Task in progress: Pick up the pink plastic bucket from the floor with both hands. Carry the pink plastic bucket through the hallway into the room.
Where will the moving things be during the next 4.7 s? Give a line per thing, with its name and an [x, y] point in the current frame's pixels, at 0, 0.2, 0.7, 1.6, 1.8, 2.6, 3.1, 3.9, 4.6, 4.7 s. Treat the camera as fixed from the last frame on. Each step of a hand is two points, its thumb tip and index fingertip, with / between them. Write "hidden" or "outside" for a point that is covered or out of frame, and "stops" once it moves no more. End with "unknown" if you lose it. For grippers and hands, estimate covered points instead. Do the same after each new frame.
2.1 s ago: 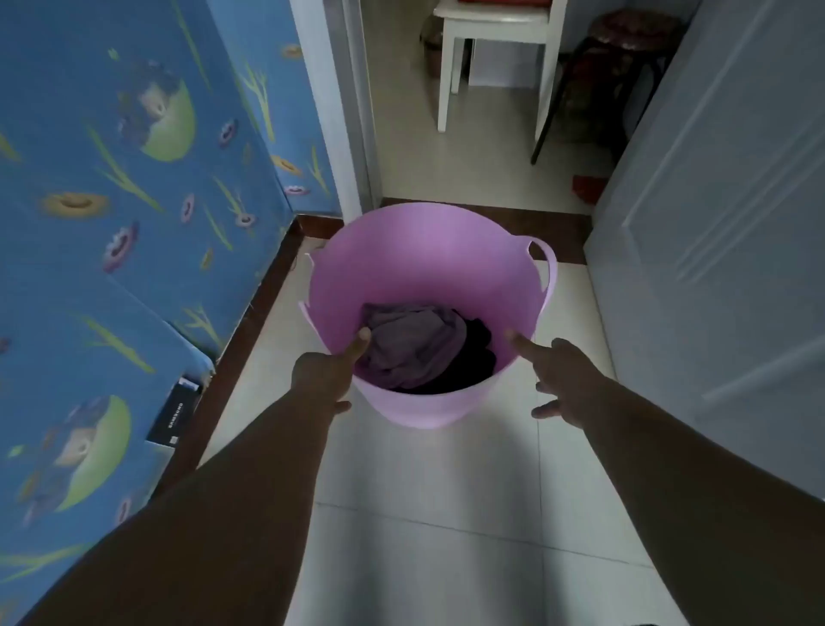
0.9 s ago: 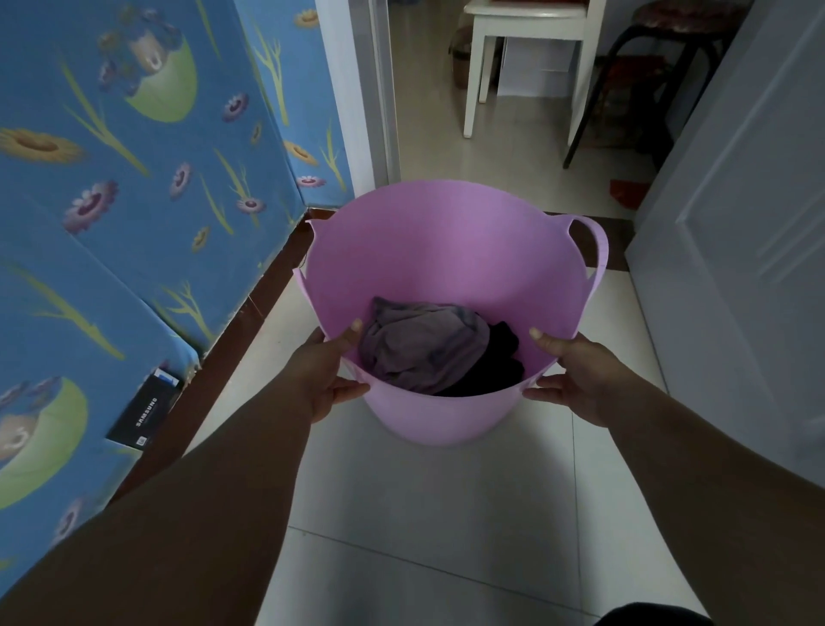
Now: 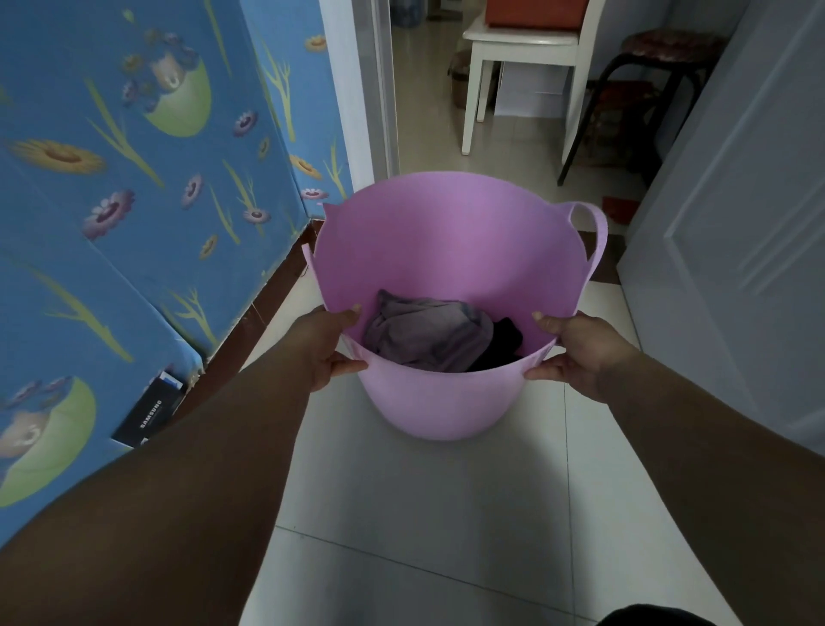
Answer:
pink plastic bucket: [449, 301] [453, 278] [473, 143] hidden hidden hidden hidden hidden hidden hidden
left hand: [364, 310]/[356, 312] [366, 280]/[355, 281] [336, 110]/[320, 151] unknown
right hand: [529, 321]/[532, 320] [538, 291]/[541, 292] [605, 113]/[603, 138] unknown

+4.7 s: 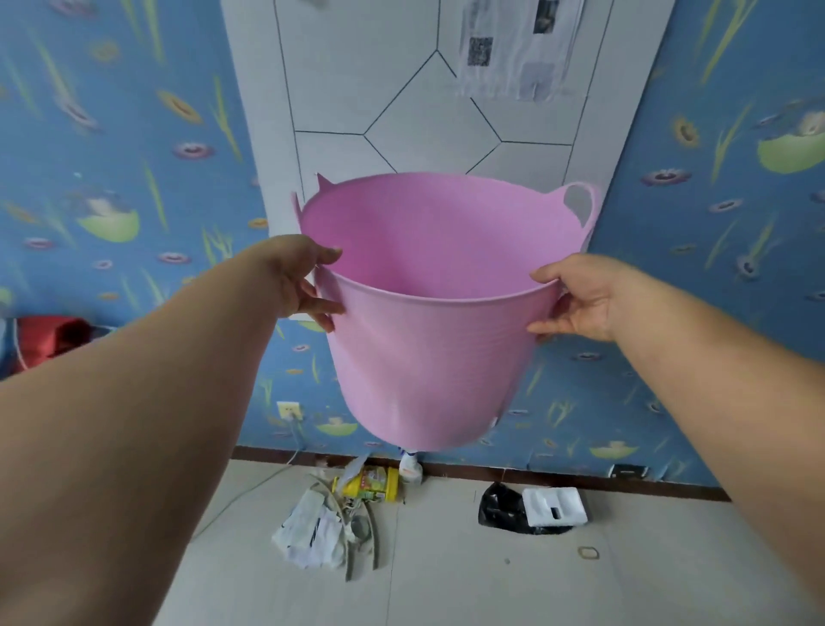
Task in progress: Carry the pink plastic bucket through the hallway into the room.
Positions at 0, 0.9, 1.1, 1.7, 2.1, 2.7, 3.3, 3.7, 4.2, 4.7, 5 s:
pink plastic bucket: [436, 302] [133, 328] [67, 346] outside outside outside outside outside hidden hidden hidden
right hand: [522, 286]/[527, 296] [238, 268]/[250, 277] [176, 269]/[191, 277] outside outside outside outside outside outside outside outside

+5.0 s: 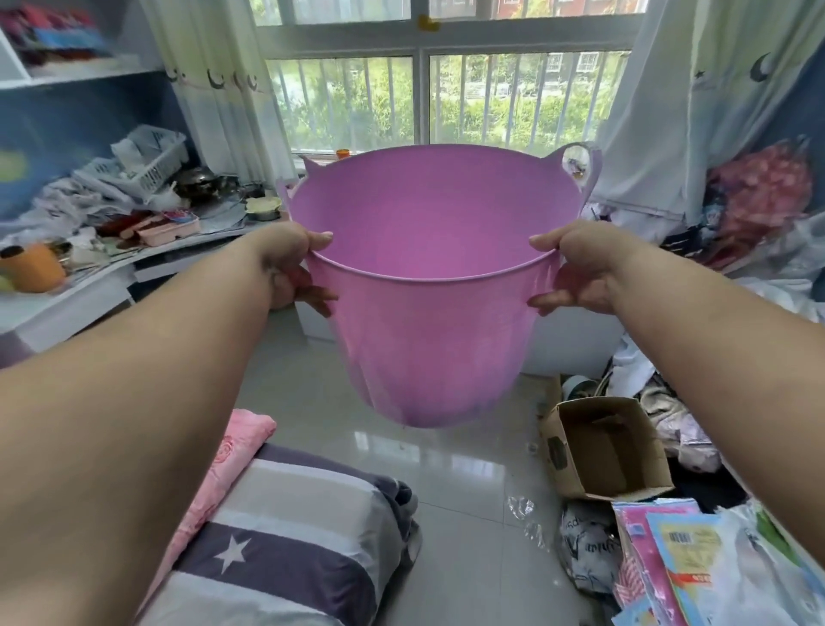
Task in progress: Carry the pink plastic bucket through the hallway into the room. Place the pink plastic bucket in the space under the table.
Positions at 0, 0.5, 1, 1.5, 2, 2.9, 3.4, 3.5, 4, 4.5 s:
pink plastic bucket: [433, 280] [392, 236] [351, 203] [337, 189] [332, 179] [261, 200] [240, 219] [238, 223] [230, 247] [227, 290]
left hand: [338, 247]/[323, 261] [317, 207]/[307, 221] [283, 181]/[279, 198] [276, 175]/[268, 191] [274, 170]/[260, 185] [211, 202]/[202, 221] [200, 228]/[194, 244] [200, 233]/[195, 248] [199, 262]/[199, 268] [200, 309]/[198, 317]
right hand: [526, 254]/[531, 259] [460, 208]/[465, 214] [402, 177]/[407, 184] [379, 164]/[380, 169] [367, 153]/[368, 158] [292, 178]/[293, 179] [268, 201]/[268, 205] [265, 205]/[266, 212] [257, 233]/[257, 239] [258, 277]/[258, 279]

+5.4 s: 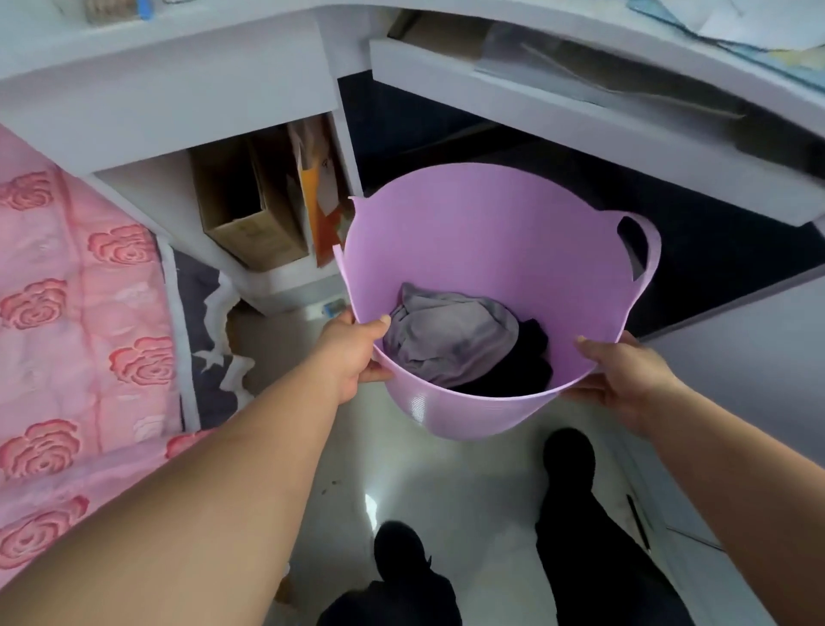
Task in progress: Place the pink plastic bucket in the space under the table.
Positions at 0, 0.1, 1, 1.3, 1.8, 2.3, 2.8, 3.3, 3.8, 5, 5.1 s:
pink plastic bucket: [485, 299] [488, 289] [486, 210] [471, 204] [457, 202] [452, 194] [449, 191] [449, 190] [449, 190] [446, 183] [446, 183]
left hand: [390, 317]/[386, 310] [397, 309]/[392, 302] [424, 231]/[416, 227] [415, 218]/[409, 219] [404, 217]/[398, 220] [409, 207]/[385, 221] [405, 209]/[392, 215] [407, 206]/[394, 213] [407, 204]/[398, 211] [404, 196]/[399, 204] [403, 196]/[399, 204]
right hand: [574, 342]/[573, 328] [575, 332]/[573, 320] [549, 226]/[549, 226] [531, 205]/[531, 200] [512, 202]/[512, 197] [505, 190]/[506, 189] [497, 180]/[499, 184] [499, 183]/[502, 184] [499, 182]/[502, 183] [497, 171]/[498, 174] [496, 171]/[498, 174]

